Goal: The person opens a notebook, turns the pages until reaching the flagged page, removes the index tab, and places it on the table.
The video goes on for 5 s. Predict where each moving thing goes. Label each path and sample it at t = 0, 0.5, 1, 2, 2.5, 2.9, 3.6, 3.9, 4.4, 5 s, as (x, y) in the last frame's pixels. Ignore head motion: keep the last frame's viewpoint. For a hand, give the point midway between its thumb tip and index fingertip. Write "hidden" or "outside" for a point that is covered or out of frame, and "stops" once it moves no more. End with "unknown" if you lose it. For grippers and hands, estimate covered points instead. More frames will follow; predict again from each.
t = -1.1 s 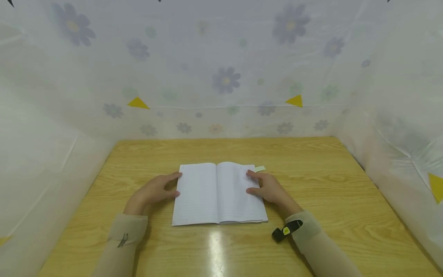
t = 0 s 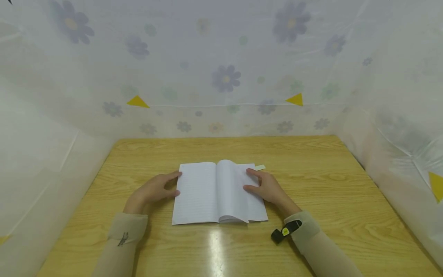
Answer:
right hand: (247, 179) (246, 180) (246, 180) (245, 176) (247, 175) (248, 172) (250, 170) (250, 169) (246, 166) (236, 166)

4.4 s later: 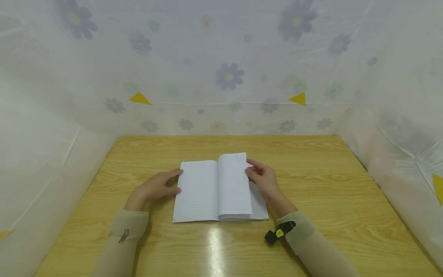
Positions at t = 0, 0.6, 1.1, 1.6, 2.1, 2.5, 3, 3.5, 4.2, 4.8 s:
right hand: (248, 165) (237, 165) (228, 166) (220, 169) (215, 176) (214, 182) (213, 184) (214, 185) (224, 181) (239, 175)

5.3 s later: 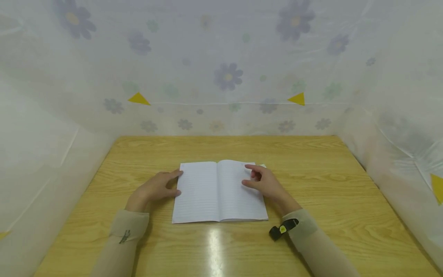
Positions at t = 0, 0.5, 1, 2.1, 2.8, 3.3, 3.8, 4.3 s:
right hand: (245, 174) (251, 174) (251, 177) (251, 176) (252, 168) (252, 167) (249, 172) (247, 169)

